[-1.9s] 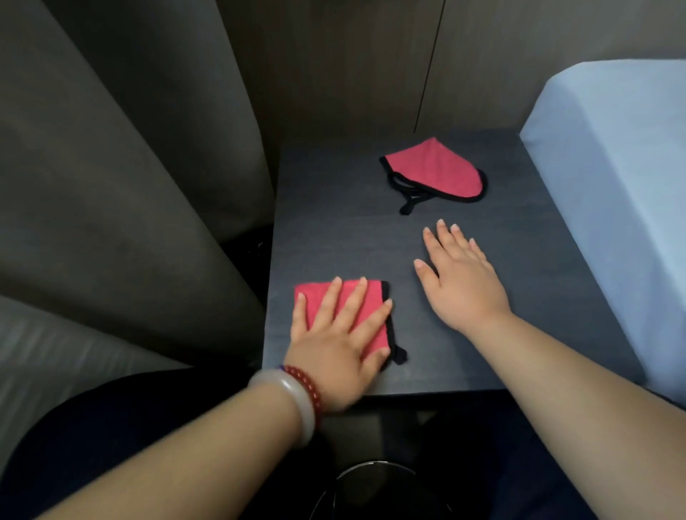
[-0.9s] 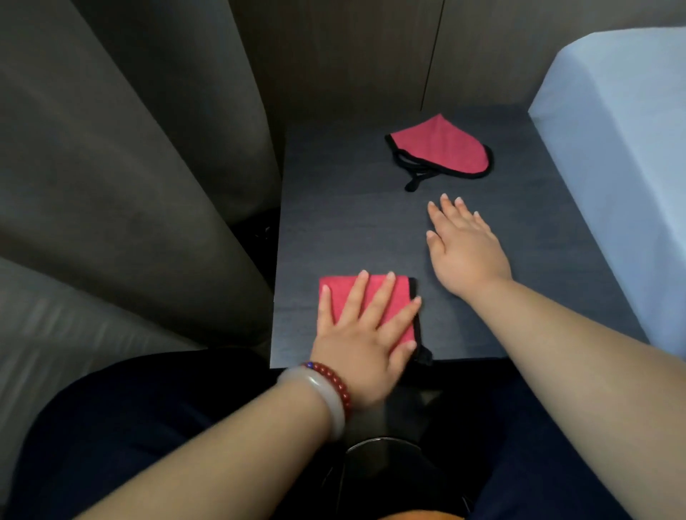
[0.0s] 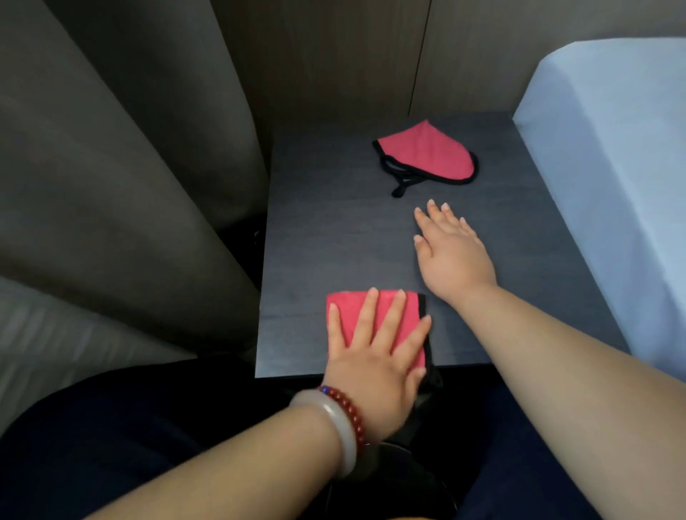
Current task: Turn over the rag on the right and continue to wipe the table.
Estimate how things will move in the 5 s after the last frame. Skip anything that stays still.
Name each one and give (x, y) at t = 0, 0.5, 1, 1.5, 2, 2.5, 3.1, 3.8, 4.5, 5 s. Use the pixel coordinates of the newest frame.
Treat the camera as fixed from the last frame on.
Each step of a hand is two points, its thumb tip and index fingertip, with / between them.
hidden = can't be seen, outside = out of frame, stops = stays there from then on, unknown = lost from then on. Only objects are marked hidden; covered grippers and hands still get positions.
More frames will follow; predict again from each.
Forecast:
square pink rag with black trim: (377, 332) (363, 327) (350, 262) (324, 157) (322, 144) stops
rounded triangular pink rag with black trim: (426, 153) (426, 153) (426, 153) (426, 153) (426, 153) (429, 155) (438, 145) (403, 147) (498, 142) (484, 138)
left hand: (419, 363)/(426, 314) (408, 357)/(416, 310) (392, 284)/(380, 241) (357, 173)/(348, 145) (365, 162)/(359, 132) (362, 173)/(353, 144) stops
right hand: (420, 233)/(420, 205) (420, 234)/(420, 206) (420, 233)/(420, 203) (419, 226)/(417, 198) (405, 195)/(417, 157) (406, 163)/(423, 153) (413, 144)/(425, 115) (372, 146)/(372, 122) (468, 134)/(481, 115) (452, 130)/(466, 110)

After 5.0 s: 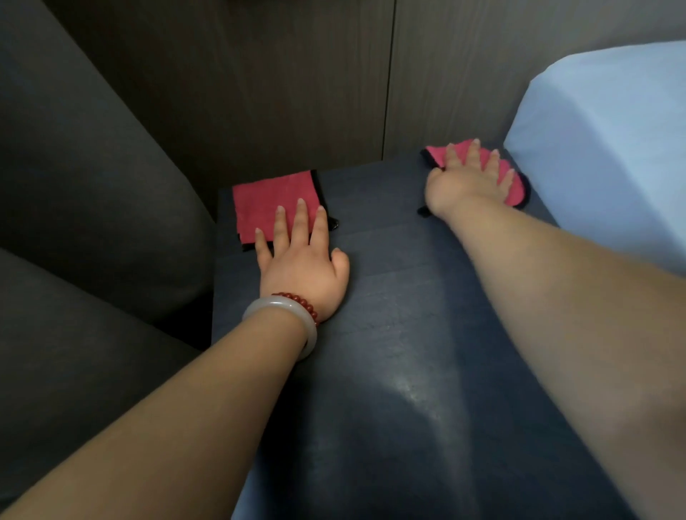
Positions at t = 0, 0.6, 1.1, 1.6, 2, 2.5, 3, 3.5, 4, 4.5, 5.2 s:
rounded triangular pink rag with black trim: (477, 178) (398, 206) (395, 225) (420, 251) (448, 291) (437, 333) (463, 355) (480, 401) (511, 417) (524, 433) (566, 423)
left hand: (336, 245)/(319, 203) (335, 247)/(318, 202) (334, 247)/(317, 203) (331, 251)/(315, 212) (360, 299)/(343, 257) (350, 317)/(335, 272) (352, 317)/(336, 277) (349, 356)/(337, 304) stops
right hand: (438, 174)/(451, 146) (364, 207)/(370, 173) (362, 227)/(368, 192) (379, 256)/(390, 217) (406, 299)/(411, 252) (388, 348)/(393, 295) (423, 371)/(422, 316) (435, 420)/(435, 355) (463, 427)/(469, 363) (472, 442)/(478, 377) (510, 408)/(533, 355)

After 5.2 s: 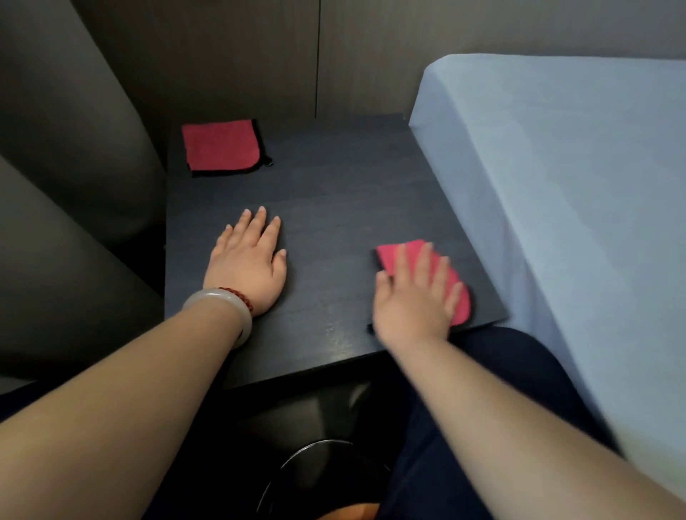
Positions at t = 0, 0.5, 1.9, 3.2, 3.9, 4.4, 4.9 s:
rounded triangular pink rag with black trim: (420, 284) (405, 284) (320, 271) (306, 203) (302, 155) (301, 144) (323, 202)
left hand: (280, 245)/(273, 211) (278, 247)/(273, 213) (242, 245)/(244, 210) (231, 221)/(223, 193) (235, 174)/(215, 142) (236, 174)/(217, 143) (229, 174)/(216, 145)
right hand: (385, 273)/(404, 244) (367, 277)/(385, 245) (286, 284)/(288, 246) (277, 210)/(276, 180) (271, 153)/(278, 132) (270, 137)/(272, 121) (297, 206)/(291, 183)

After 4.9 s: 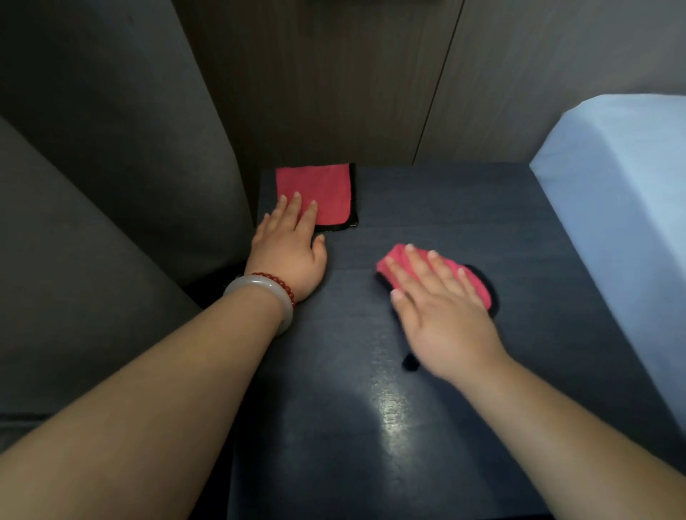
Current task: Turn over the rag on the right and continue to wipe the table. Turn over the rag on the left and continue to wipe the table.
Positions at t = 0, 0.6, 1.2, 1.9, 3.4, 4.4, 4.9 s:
square pink rag with black trim: (316, 196) (316, 196) (316, 196) (316, 196) (316, 196) (441, 199) (448, 200)
rounded triangular pink rag with black trim: (434, 285) (438, 316) (389, 398) (383, 445) (305, 301) stops
left hand: (320, 232)/(310, 196) (303, 292)/(297, 250) (316, 300)/(295, 259) (312, 331)/(304, 289) (325, 293)/(310, 248) stops
right hand: (402, 288)/(393, 252) (398, 314)/(401, 269) (351, 424)/(343, 367) (336, 486)/(325, 401) (345, 219)/(338, 198) (443, 209)/(442, 180) (405, 204)/(417, 173)

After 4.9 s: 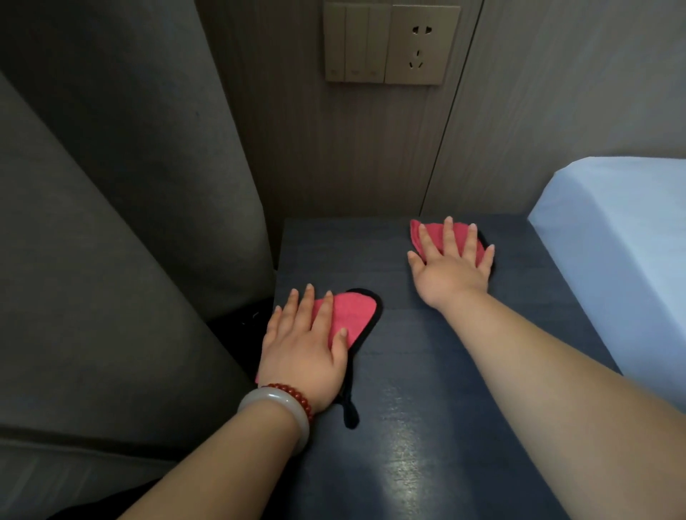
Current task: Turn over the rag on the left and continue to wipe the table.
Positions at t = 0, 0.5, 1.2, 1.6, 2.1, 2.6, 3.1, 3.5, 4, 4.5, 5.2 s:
rounded triangular pink rag with black trim: (320, 333) (327, 306) (334, 239) (337, 267) (335, 268) (331, 269) (340, 294) (318, 362) (333, 427) (333, 442) (366, 464)
left hand: (341, 326)/(328, 286) (366, 307)/(354, 268) (364, 239)/(360, 217) (367, 263)/(365, 237) (365, 266)/(367, 242) (361, 270)/(360, 246) (374, 296)/(372, 266) (354, 367)/(355, 325) (371, 438)/(375, 384) (370, 450)/(376, 396) (416, 476)/(414, 413)
right hand: (412, 250)/(422, 223) (401, 270)/(424, 236) (421, 263)/(431, 237) (421, 262)/(430, 239) (422, 262)/(428, 239) (419, 270)/(427, 242) (432, 325)/(441, 290) (435, 342)/(446, 306) (446, 382)/(463, 340) (458, 415)/(474, 367) (479, 413)/(487, 367)

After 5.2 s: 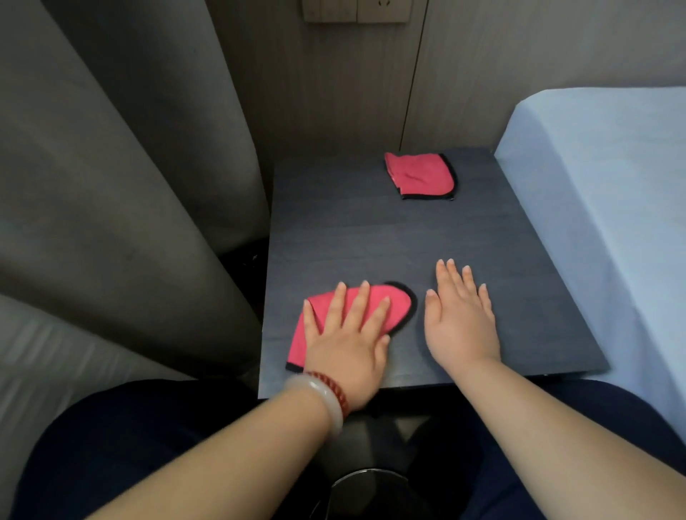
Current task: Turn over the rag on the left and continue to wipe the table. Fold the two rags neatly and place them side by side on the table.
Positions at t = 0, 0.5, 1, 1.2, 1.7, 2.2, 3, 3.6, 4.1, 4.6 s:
rounded triangular pink rag with black trim: (349, 325) (406, 263) (386, 265) (420, 306) (416, 291) (404, 317) (374, 317) (368, 320) stops
left hand: (386, 329)/(386, 290) (440, 268)/(440, 239) (420, 270)/(420, 240) (453, 320)/(460, 288) (453, 301)/(457, 268) (438, 333)/(442, 298) (380, 331)/(374, 279) (364, 339)/(378, 308) (334, 303)/(341, 299) (344, 317)/(349, 316)
right hand: (436, 289)/(444, 258) (492, 276)/(506, 241) (537, 271)/(550, 245) (533, 264)/(543, 238) (519, 281)/(524, 258) (504, 283)/(509, 260) (411, 317)/(402, 282) (403, 309)/(401, 309) (386, 330)/(389, 283) (428, 312)/(408, 291)

